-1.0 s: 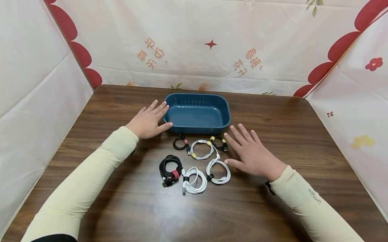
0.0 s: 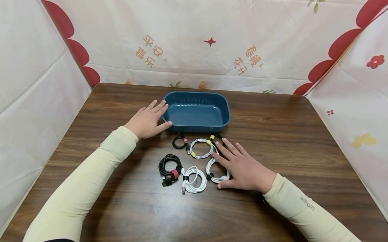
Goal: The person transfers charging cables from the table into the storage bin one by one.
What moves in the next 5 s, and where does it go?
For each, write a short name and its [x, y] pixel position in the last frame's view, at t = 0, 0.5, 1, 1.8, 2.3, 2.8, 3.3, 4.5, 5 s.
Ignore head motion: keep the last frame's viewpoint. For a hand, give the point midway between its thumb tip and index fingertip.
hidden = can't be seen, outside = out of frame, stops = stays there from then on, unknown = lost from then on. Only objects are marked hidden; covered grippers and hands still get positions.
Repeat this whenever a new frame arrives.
thin white coiled cable with black strap: [218, 171] [218, 171] [218, 170] [217, 170] [218, 169] [218, 161] [215, 157] [213, 138] [210, 128]
right hand: [220, 169] [220, 170] [221, 171] [220, 171] [222, 170] [222, 162] [220, 158] [217, 138] [214, 130]

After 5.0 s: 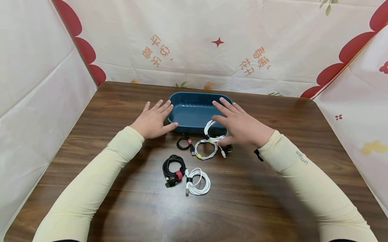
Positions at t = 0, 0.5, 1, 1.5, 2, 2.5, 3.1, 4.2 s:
thin white coiled cable with black strap: [216, 130] [212, 123] [210, 116] [203, 110] [196, 108] [190, 106] [186, 107] [185, 111]
right hand: [220, 132] [217, 124] [214, 117] [207, 111] unknown

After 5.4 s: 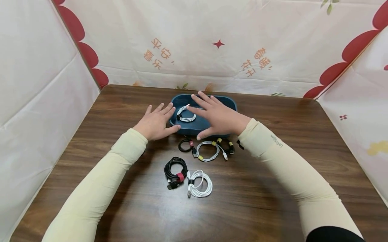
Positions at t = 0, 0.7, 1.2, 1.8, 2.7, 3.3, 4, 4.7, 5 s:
thick white coiled cable with black strap: [199, 184] [199, 184] [199, 184] [199, 184] [199, 184] [200, 186] [200, 183] [205, 164] [206, 156]
right hand: [198, 123] [204, 148] [205, 163] [202, 180] [202, 185] [204, 188] [204, 185] [209, 168] [210, 160]

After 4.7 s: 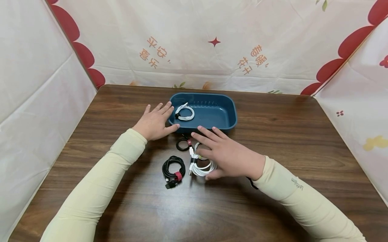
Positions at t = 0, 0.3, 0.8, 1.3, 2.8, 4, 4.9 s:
thick white coiled cable with black strap: [202, 163] [204, 155] [205, 143] [206, 129] [201, 111] [200, 108] [202, 112]
right hand: [206, 166] [207, 158] [209, 144] [212, 130] [207, 112] [206, 107] [207, 111]

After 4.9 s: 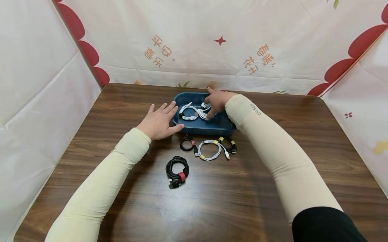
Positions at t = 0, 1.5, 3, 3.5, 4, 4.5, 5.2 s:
thick black coiled cable with red strap: [177, 171] [177, 171] [177, 171] [177, 171] [178, 171] [180, 172] [185, 172]
right hand: [211, 111] [217, 116] [183, 173] [180, 173] [184, 172] [185, 171] [190, 170]

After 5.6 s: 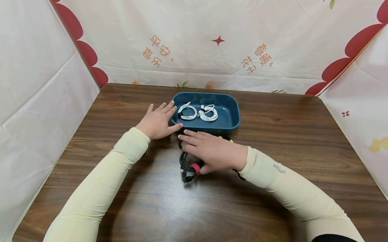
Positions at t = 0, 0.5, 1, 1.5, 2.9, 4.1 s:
thick black coiled cable with red strap: [191, 162] [200, 135] [203, 112] [197, 106] [187, 117] [192, 120]
right hand: [195, 160] [205, 134] [208, 113] [202, 107] [191, 118] [233, 109]

